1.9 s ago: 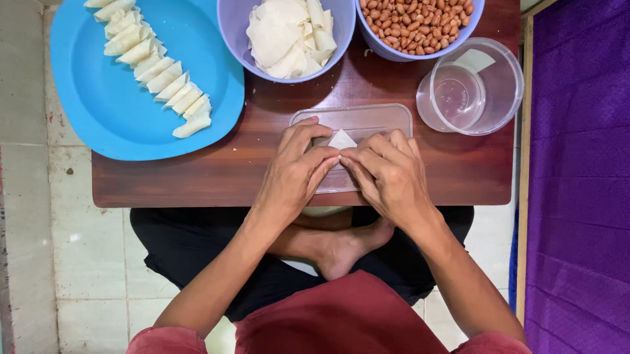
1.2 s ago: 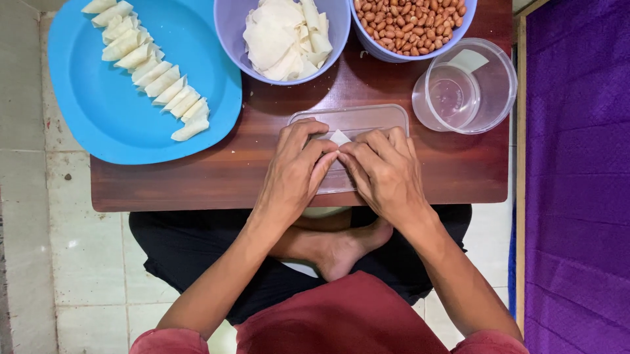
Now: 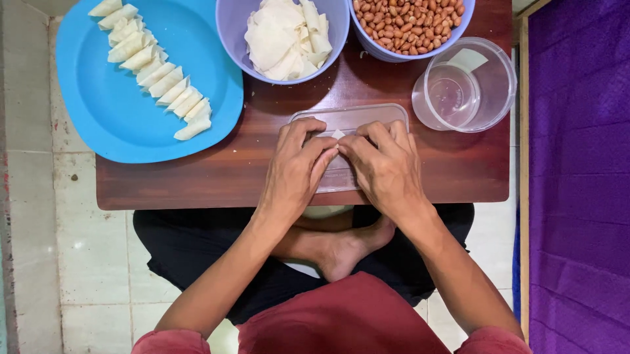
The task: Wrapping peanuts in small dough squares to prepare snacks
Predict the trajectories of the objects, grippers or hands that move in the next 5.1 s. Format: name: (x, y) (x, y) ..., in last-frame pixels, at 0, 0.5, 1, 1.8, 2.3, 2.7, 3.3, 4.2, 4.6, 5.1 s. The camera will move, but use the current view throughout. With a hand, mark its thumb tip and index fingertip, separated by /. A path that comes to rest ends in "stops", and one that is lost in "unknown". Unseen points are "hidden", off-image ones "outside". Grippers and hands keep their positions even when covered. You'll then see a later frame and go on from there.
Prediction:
white dough square rolled around peanuts: (338, 139) (336, 141) (346, 149) (350, 139) (348, 145) (348, 155) (348, 145) (364, 144) (360, 153) (371, 150)
left hand: (334, 150)/(333, 145) (334, 145)/(333, 143) (345, 152)/(348, 138) (355, 143)/(347, 140) (360, 153)/(338, 140) (368, 171)/(352, 138) (358, 149)/(359, 141) (366, 154)/(359, 143) (372, 166)/(366, 159) (372, 156)/(370, 157)
right hand: (344, 145)/(344, 144) (342, 145)/(340, 140) (353, 145)/(341, 159) (361, 142)/(353, 140) (360, 148)/(349, 145) (355, 156)/(345, 158) (359, 149)/(350, 152) (365, 149)/(364, 144) (364, 159)/(367, 150) (385, 144)/(379, 142)

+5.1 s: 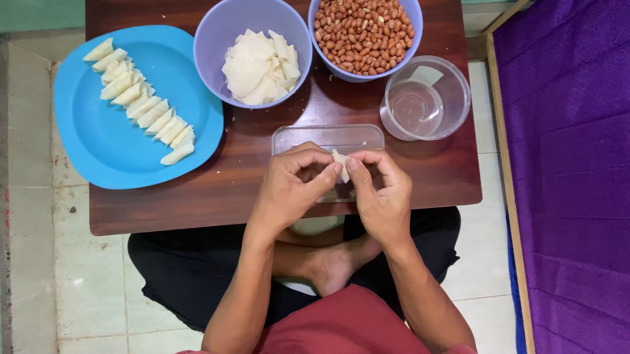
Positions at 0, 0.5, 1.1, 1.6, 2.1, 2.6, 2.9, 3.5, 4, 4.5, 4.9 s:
white dough square rolled around peanuts: (341, 164) (372, 148) (376, 141) (383, 142) (399, 150) (395, 150) (393, 150) (400, 160) stops
left hand: (341, 169)/(340, 171) (368, 152)/(374, 151) (374, 138)/(378, 146) (380, 140)/(385, 147) (397, 149)/(400, 153) (393, 147)/(395, 152) (391, 149)/(394, 152) (398, 163)/(399, 158) stops
right hand: (352, 157)/(348, 157) (444, 124)/(423, 123) (443, 109)/(418, 122) (479, 115)/(432, 112) (453, 168)/(413, 145) (438, 173)/(408, 146) (432, 177)/(406, 147) (411, 158)/(411, 155) (413, 156)/(410, 158) (417, 156)/(410, 166) (420, 157)/(409, 152)

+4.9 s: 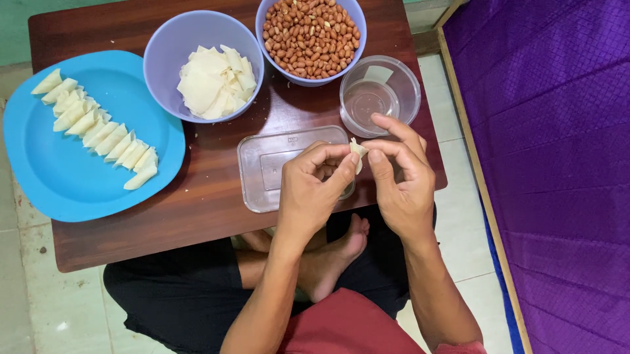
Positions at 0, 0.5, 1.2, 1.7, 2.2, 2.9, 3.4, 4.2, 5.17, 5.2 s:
white dough square rolled around peanuts: (357, 153) (359, 158) (350, 152) (346, 157) (348, 162) (333, 188) (244, 202) (52, 137) (67, 130) (67, 130)
left hand: (356, 158)/(357, 150) (362, 161)/(362, 154) (354, 156)/(351, 149) (354, 161)/(346, 155) (353, 166)/(347, 161) (341, 198)/(337, 172) (254, 209)/(251, 195) (39, 142)/(49, 143) (58, 138)/(60, 143) (57, 138)/(59, 143)
right hand: (374, 150)/(364, 147) (368, 151)/(367, 163) (362, 162)/(355, 150) (357, 172)/(354, 162) (359, 168)/(352, 154) (333, 194)/(335, 186) (256, 205)/(252, 204) (56, 134)/(64, 133) (61, 119)/(79, 122) (61, 120)/(77, 121)

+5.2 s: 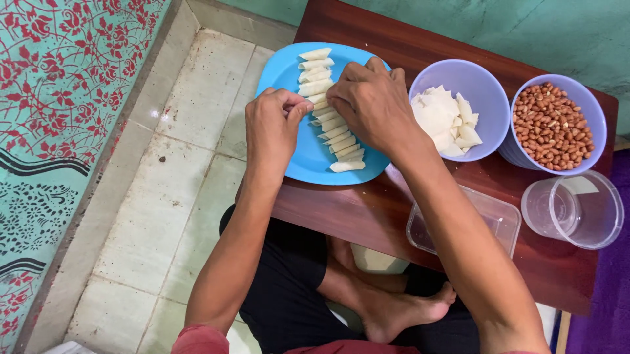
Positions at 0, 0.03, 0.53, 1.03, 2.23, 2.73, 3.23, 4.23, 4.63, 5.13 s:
thin white dough square: hidden hidden hidden (461, 111) (470, 105) (473, 132) (493, 166) (494, 207) stops
left hand: (308, 104)/(306, 108) (308, 104)/(306, 108) (418, 132)/(413, 125) (423, 129)/(419, 114) (417, 135)/(418, 115) (501, 144)/(493, 108) (495, 159)/(480, 151) (498, 195)/(497, 173) (503, 211)/(497, 185) (502, 213)/(492, 199)
right hand: (330, 95)/(333, 101) (331, 95)/(333, 100) (506, 108)/(491, 89) (464, 123)/(469, 98) (475, 110)/(483, 108) (486, 118)/(481, 134) (500, 163)/(508, 143) (501, 204)/(490, 203) (495, 209)/(507, 201) (503, 203)/(504, 202)

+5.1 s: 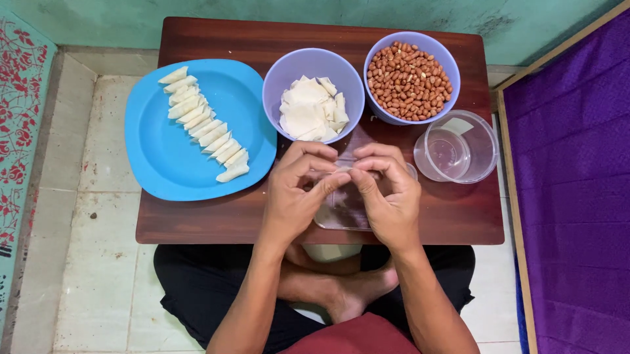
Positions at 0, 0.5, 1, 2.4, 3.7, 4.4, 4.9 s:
thin white dough square: (344, 170) (339, 154) hidden (355, 103) (432, 196) (387, 204) (395, 212)
left hand: (350, 176)/(341, 165) (323, 152)/(324, 146) (334, 125)/(339, 113) (320, 105)/(325, 71) (410, 195)/(420, 193) (373, 204)/(374, 187) (381, 204)/(381, 197)
right hand: (354, 166)/(357, 165) (361, 150)/(360, 136) (386, 103)/(373, 83) (359, 99)/(353, 97) (429, 191)/(424, 182) (385, 203)/(397, 184) (385, 203)/(387, 202)

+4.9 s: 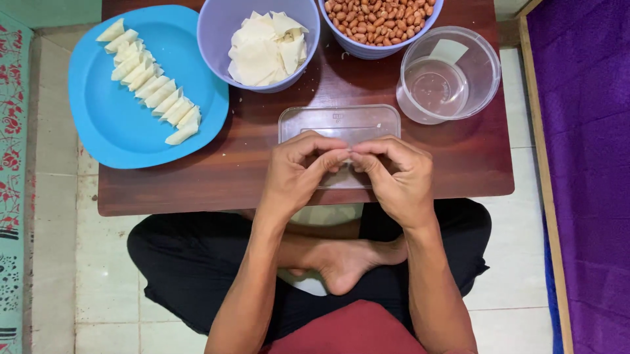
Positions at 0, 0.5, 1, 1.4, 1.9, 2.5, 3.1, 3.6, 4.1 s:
thin white dough square: (349, 155) (356, 154) (353, 154) (354, 151) (350, 143) (351, 148) (334, 151) stops
left hand: (347, 152)/(346, 144) (349, 159)/(351, 140) (348, 164)/(343, 142) (336, 142)/(347, 146) (337, 144)/(338, 138) (335, 142)/(338, 136) (295, 129)/(305, 119) (302, 119)/(312, 102) outside
right hand: (352, 151)/(354, 150) (368, 147)/(372, 130) (357, 154)/(360, 146) (362, 145)/(359, 142) (361, 147)/(361, 141) (358, 142)/(360, 137) (352, 138)/(347, 129) (363, 131)/(357, 119) (359, 19)/(352, 14)

